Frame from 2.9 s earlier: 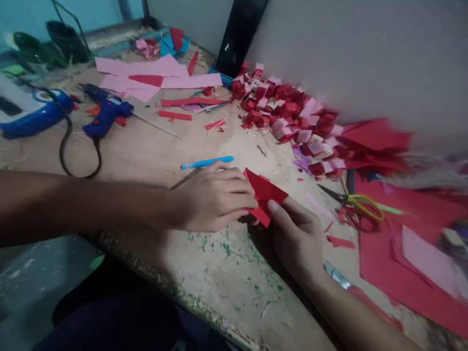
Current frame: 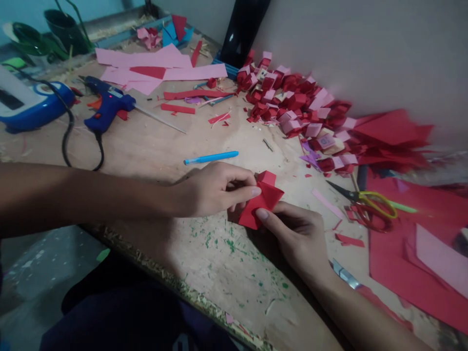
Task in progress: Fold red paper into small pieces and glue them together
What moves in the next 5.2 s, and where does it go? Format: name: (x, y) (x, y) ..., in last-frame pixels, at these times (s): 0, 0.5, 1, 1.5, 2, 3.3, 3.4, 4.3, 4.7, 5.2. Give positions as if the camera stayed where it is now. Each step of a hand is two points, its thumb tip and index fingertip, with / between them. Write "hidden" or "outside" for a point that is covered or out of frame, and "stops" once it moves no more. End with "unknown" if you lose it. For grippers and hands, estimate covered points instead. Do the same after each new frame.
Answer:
creased red paper sheet: (260, 204) (262, 203) (263, 201) (263, 198) (263, 192) (267, 200) (267, 202) (266, 202) (266, 201) (253, 206)
left hand: (258, 192)/(250, 202) (258, 198)/(242, 209) (258, 195)/(245, 206) (257, 191)/(243, 204) (257, 186)/(241, 198) (254, 216)/(241, 220) (255, 217)/(241, 221) (252, 218)/(240, 221) (251, 216)/(238, 220) (259, 235)/(244, 225)
right hand: (254, 207)/(256, 221) (256, 205)/(258, 220) (258, 203)/(257, 218) (257, 204)/(261, 227) (255, 205)/(251, 221) (277, 198)/(274, 211) (269, 202)/(270, 222) (274, 201)/(270, 222) (283, 191)/(281, 204) (256, 208)/(255, 202)

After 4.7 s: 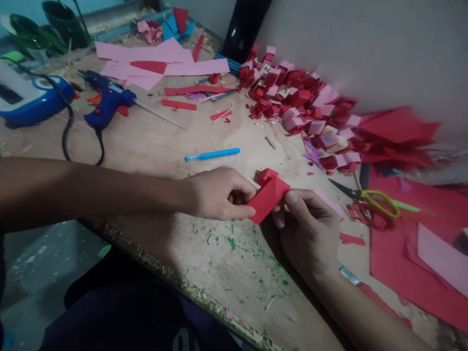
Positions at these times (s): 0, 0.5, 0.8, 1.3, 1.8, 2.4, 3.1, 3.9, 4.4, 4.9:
creased red paper sheet: (268, 199) (254, 203) (257, 203) (273, 201) (269, 194) (268, 190) (256, 195) (264, 205) (263, 205) (257, 217)
left hand: (253, 214)/(239, 218) (261, 233)/(245, 223) (259, 246)/(237, 222) (252, 211)/(237, 209) (259, 191)/(262, 187) (255, 183)/(261, 177) (255, 190)/(272, 171) (261, 198)/(258, 205) (258, 199)/(259, 205) (259, 204)/(248, 214)
right hand: (286, 188)/(283, 202) (257, 206)/(257, 199) (252, 213)/(252, 198) (279, 201)/(272, 185) (270, 198)/(266, 186) (272, 197)/(269, 195) (273, 200)/(269, 190) (260, 203)/(257, 209) (258, 202)/(258, 209) (262, 203)/(256, 213)

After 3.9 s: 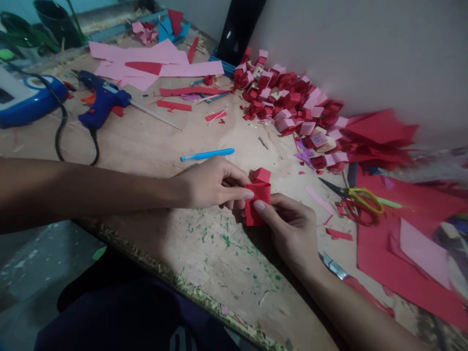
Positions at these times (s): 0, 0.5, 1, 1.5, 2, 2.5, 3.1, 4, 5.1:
creased red paper sheet: (257, 203) (256, 203) (250, 214) (248, 222) (249, 217) (240, 219) (253, 175) (266, 191) (259, 203)
left hand: (254, 196)/(251, 203) (252, 197)/(252, 203) (252, 202)/(242, 212) (248, 208)/(239, 216) (250, 200)/(242, 211) (253, 195)/(242, 204) (249, 157)/(245, 161) (260, 191)/(249, 190) (260, 218)/(253, 199)
right hand: (254, 201)/(251, 207) (252, 200)/(251, 207) (255, 201)/(249, 210) (258, 205)/(249, 210) (256, 203)/(252, 218) (245, 211)/(240, 222) (259, 205)/(249, 216) (274, 193)/(267, 209) (258, 203)/(250, 196)

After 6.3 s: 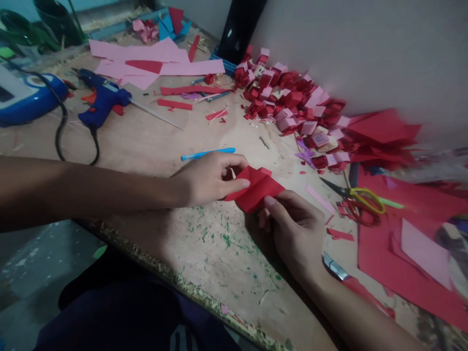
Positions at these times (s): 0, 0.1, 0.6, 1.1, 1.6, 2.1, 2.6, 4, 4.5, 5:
creased red paper sheet: (254, 190) (252, 186) (254, 192) (251, 176) (253, 179) (251, 171) (253, 177) (260, 201) (254, 203) (251, 196)
left hand: (249, 182)/(248, 181) (248, 182)/(247, 182) (251, 183)/(253, 182) (251, 174)/(246, 175) (255, 177)/(249, 175) (252, 167)/(250, 167) (255, 175)/(251, 171) (257, 205)/(262, 204) (256, 211)/(241, 210) (259, 201)/(246, 204)
right hand: (263, 195)/(262, 201) (267, 193)/(265, 198) (258, 193)/(260, 212) (267, 205)/(259, 185) (264, 208)/(255, 184) (269, 207)/(260, 183) (259, 206)/(256, 188) (252, 206)/(255, 218) (245, 209)/(253, 221) (253, 206)/(252, 222)

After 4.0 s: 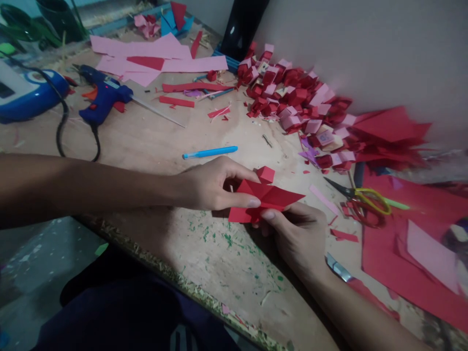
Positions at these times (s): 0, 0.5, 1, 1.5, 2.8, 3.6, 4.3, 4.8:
creased red paper sheet: (263, 201) (257, 203) (255, 196) (254, 196) (252, 197) (254, 192) (253, 194) (249, 201)
left hand: (261, 205)/(265, 204) (260, 211)/(244, 210) (262, 201)/(249, 204) (257, 196)/(245, 206) (256, 203)/(255, 212) (257, 196)/(252, 198) (257, 198)/(240, 202) (253, 207)/(249, 213)
right hand: (256, 206)/(258, 218) (248, 209)/(256, 222) (257, 207)/(255, 223) (255, 203)/(256, 221) (263, 203)/(257, 220) (250, 204)/(249, 222) (247, 207)/(250, 228) (261, 203)/(253, 229)

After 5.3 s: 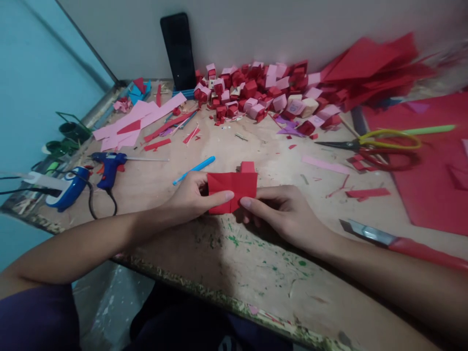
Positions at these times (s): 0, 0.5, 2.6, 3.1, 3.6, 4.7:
creased red paper sheet: (233, 190) (238, 180) (235, 192) (234, 186) (235, 180) (230, 186)
left hand: (236, 195)/(231, 196) (238, 197)/(235, 199) (226, 177)/(229, 204) (229, 190)/(226, 204) (234, 195)/(226, 201) (232, 200)/(232, 204)

